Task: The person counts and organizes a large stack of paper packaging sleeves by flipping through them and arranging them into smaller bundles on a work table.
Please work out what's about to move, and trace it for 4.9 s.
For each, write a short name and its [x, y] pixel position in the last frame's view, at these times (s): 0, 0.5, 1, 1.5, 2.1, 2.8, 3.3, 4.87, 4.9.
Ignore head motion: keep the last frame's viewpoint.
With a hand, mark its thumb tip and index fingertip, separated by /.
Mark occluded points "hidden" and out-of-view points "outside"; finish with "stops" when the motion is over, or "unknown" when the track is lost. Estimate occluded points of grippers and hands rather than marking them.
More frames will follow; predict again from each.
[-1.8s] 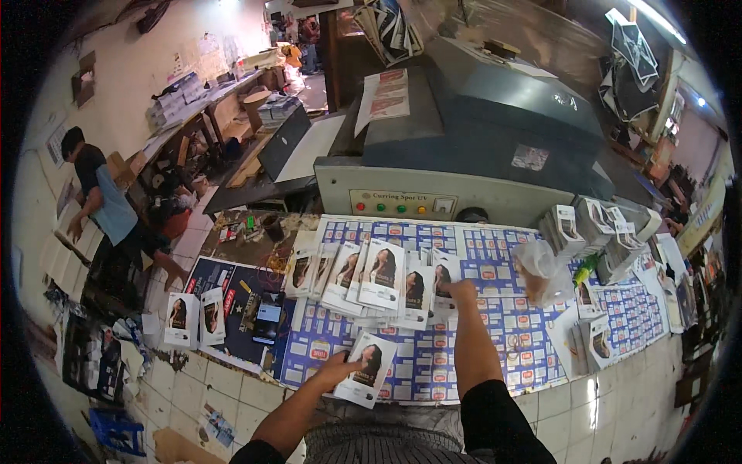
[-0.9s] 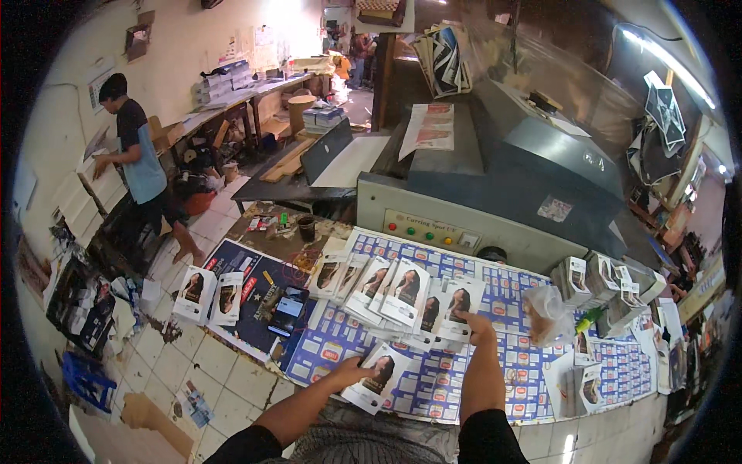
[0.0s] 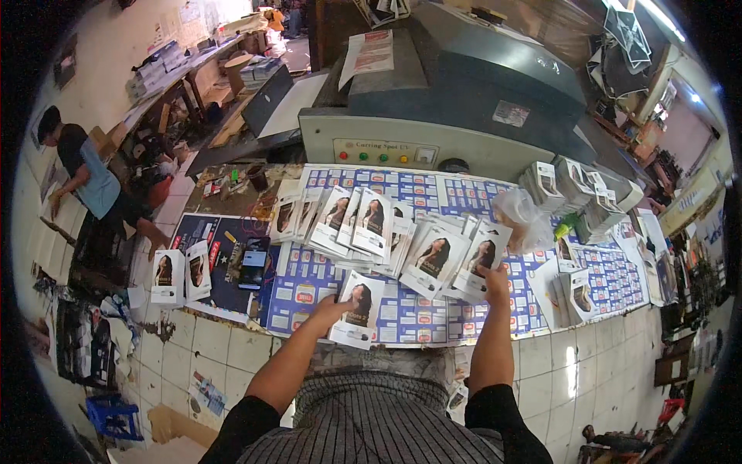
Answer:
thick stack of white printed packaging sleeves: [358, 309] [346, 321] [346, 312] [348, 313] [354, 311] [343, 295] [358, 278] [353, 297] [354, 296]
small bunch of white printed packaging sleeves: [481, 260] [452, 237] [453, 249] [479, 234] [383, 294] hidden hidden hidden hidden
loose fanned pile of white printed packaging sleeves: [436, 258] [409, 260] stops
left hand: [351, 303]/[351, 300] [345, 314]/[345, 306] [345, 305]/[346, 301] [345, 308]/[345, 302] [334, 296]/[338, 300] [345, 320]/[341, 281] [360, 316]/[326, 267] [346, 315]/[337, 280] [344, 313]/[336, 279]
right hand: [471, 262]/[476, 252] [455, 246]/[461, 239] [454, 250]/[457, 242] [483, 245]/[490, 237] [388, 305]/[389, 296] [357, 310]/[359, 287] [365, 314]/[361, 301] [364, 309]/[363, 283] [365, 308]/[364, 283]

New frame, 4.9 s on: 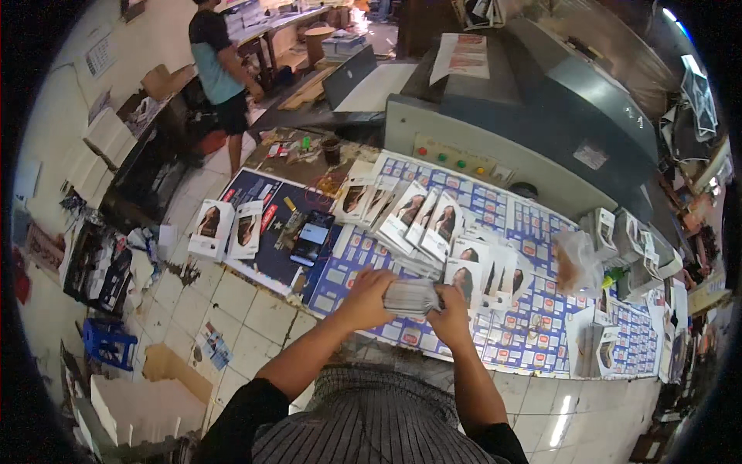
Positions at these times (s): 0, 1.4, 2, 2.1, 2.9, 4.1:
thick stack of white printed packaging sleeves: [410, 296] [412, 297] [405, 293] [402, 291] [408, 293] [393, 306]
left hand: [396, 310]/[398, 274] [399, 302]/[397, 277] [394, 325]/[378, 277] [394, 322]/[377, 276] [398, 327]/[380, 276] [392, 293]/[381, 285]
right hand: [418, 311]/[425, 285] [408, 315]/[422, 284] [399, 324]/[421, 286] [401, 324]/[422, 287] [403, 323]/[424, 296] [399, 309]/[401, 300]

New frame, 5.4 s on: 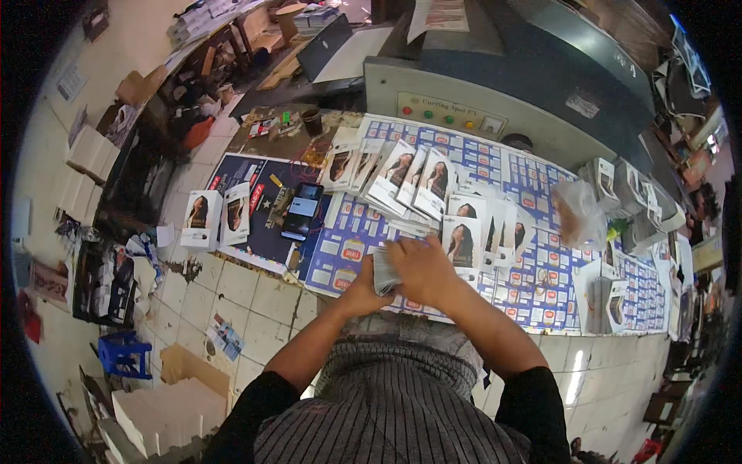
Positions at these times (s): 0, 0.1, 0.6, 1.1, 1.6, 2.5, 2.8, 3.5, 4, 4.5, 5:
thick stack of white printed packaging sleeves: [387, 271] [387, 273] [422, 217] [414, 248] [418, 286] [376, 298] [377, 297] [377, 290] [377, 283] stops
left hand: [395, 292]/[374, 251] [394, 291]/[372, 247] [376, 255]/[374, 243] [403, 263]/[400, 241] [401, 301]/[403, 274] [365, 277]/[368, 264] [366, 277]/[369, 265] [371, 271]/[369, 264] [371, 271]/[371, 264] [370, 266]/[359, 250] [371, 233]/[363, 213]
right hand: [394, 293]/[391, 237] [398, 284]/[393, 240] [437, 239]/[448, 220] [420, 288]/[425, 260] [456, 338]/[438, 250] [346, 280]/[351, 241] [351, 281]/[358, 239] [360, 250]/[363, 225] [370, 274]/[382, 244] [381, 280]/[382, 257] [379, 281]/[381, 257]

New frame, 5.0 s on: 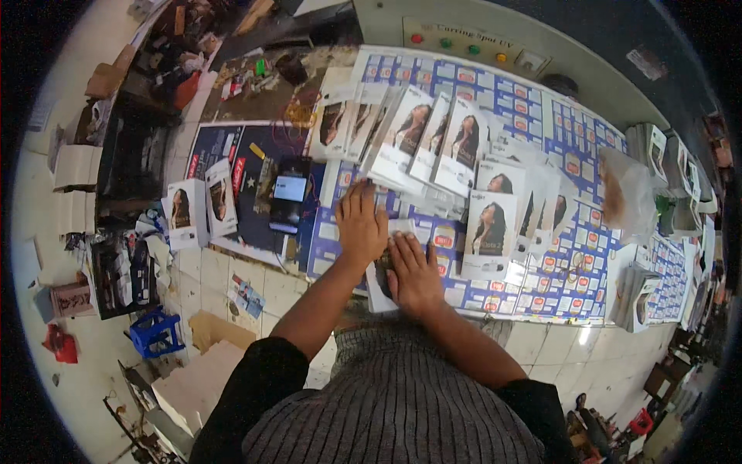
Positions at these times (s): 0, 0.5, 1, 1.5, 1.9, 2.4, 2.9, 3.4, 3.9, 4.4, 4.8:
thick stack of white printed packaging sleeves: [387, 264] [390, 258] [393, 253] [393, 255] [393, 257] [411, 254] [412, 255] [416, 243] [406, 265] [434, 307] [421, 307]
left hand: [383, 205]/[372, 181] [389, 248]/[373, 219] [389, 246]/[373, 217] [379, 239]/[368, 211] [385, 239]/[365, 209] [406, 271]/[395, 235] [411, 275]/[380, 222] [411, 269]/[398, 232] [394, 267]/[398, 248] [429, 303]/[429, 274] [413, 303]/[415, 280]
right hand: [393, 266]/[395, 237] [397, 262]/[397, 238] [401, 261]/[416, 232] [389, 242]/[397, 239] [407, 248]/[411, 234] [419, 281]/[446, 223] [416, 293]/[451, 222] [419, 281]/[440, 234] [416, 308]/[446, 293] [465, 306]/[480, 253] [460, 296]/[479, 239]

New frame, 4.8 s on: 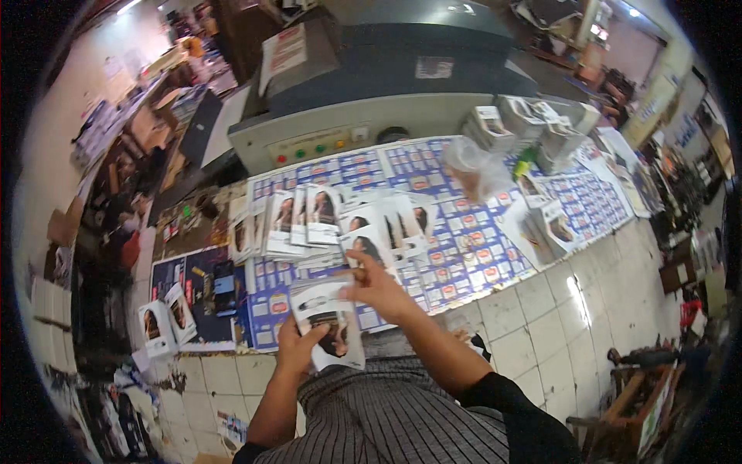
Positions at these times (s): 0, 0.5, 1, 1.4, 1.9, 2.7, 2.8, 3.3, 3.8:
thick stack of white printed packaging sleeves: [328, 322] [298, 304] [299, 284] [345, 327] [345, 332] [328, 315] [321, 303] [320, 304] [324, 314]
left hand: [324, 325]/[319, 309] [301, 307]/[294, 293] [291, 297]/[291, 285] [302, 320]/[307, 304] [323, 324]/[314, 316] [306, 307]/[292, 302] [305, 310]/[291, 300] [312, 328]/[286, 307] [307, 336]/[281, 304]
right hand: [339, 292]/[343, 257] [333, 326]/[332, 304] [341, 301]/[344, 277] [370, 297]/[365, 291] [359, 313]/[364, 293] [342, 307]/[342, 293] [341, 306]/[338, 287] [347, 312]/[348, 273] [352, 308]/[344, 282]

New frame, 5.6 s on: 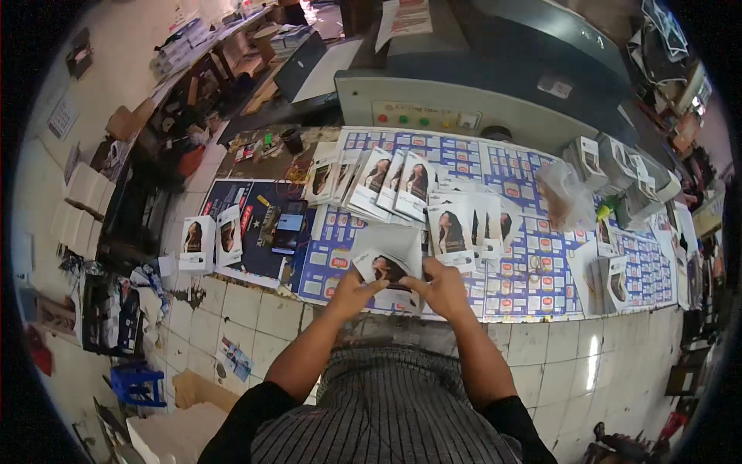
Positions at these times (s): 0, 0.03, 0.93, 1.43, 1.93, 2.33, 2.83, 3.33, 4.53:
thick stack of white printed packaging sleeves: [387, 264] [389, 264] [387, 289] [385, 294] [387, 293] [385, 289] [383, 286] [394, 279] [379, 311]
left hand: [385, 278]/[381, 260] [385, 279]/[381, 261] [383, 290]/[381, 282] [383, 295]/[379, 289] [383, 294]/[381, 289] [383, 291]/[382, 286] [375, 294]/[382, 274] [367, 282]/[383, 265] [400, 267]/[417, 254]
right hand: [407, 277]/[418, 265] [406, 278]/[418, 268] [388, 266]/[396, 245] [382, 259]/[389, 237] [382, 282]/[392, 260] [386, 292]/[398, 268] [390, 301]/[398, 285] [405, 320]/[422, 292] [394, 356]/[445, 238]

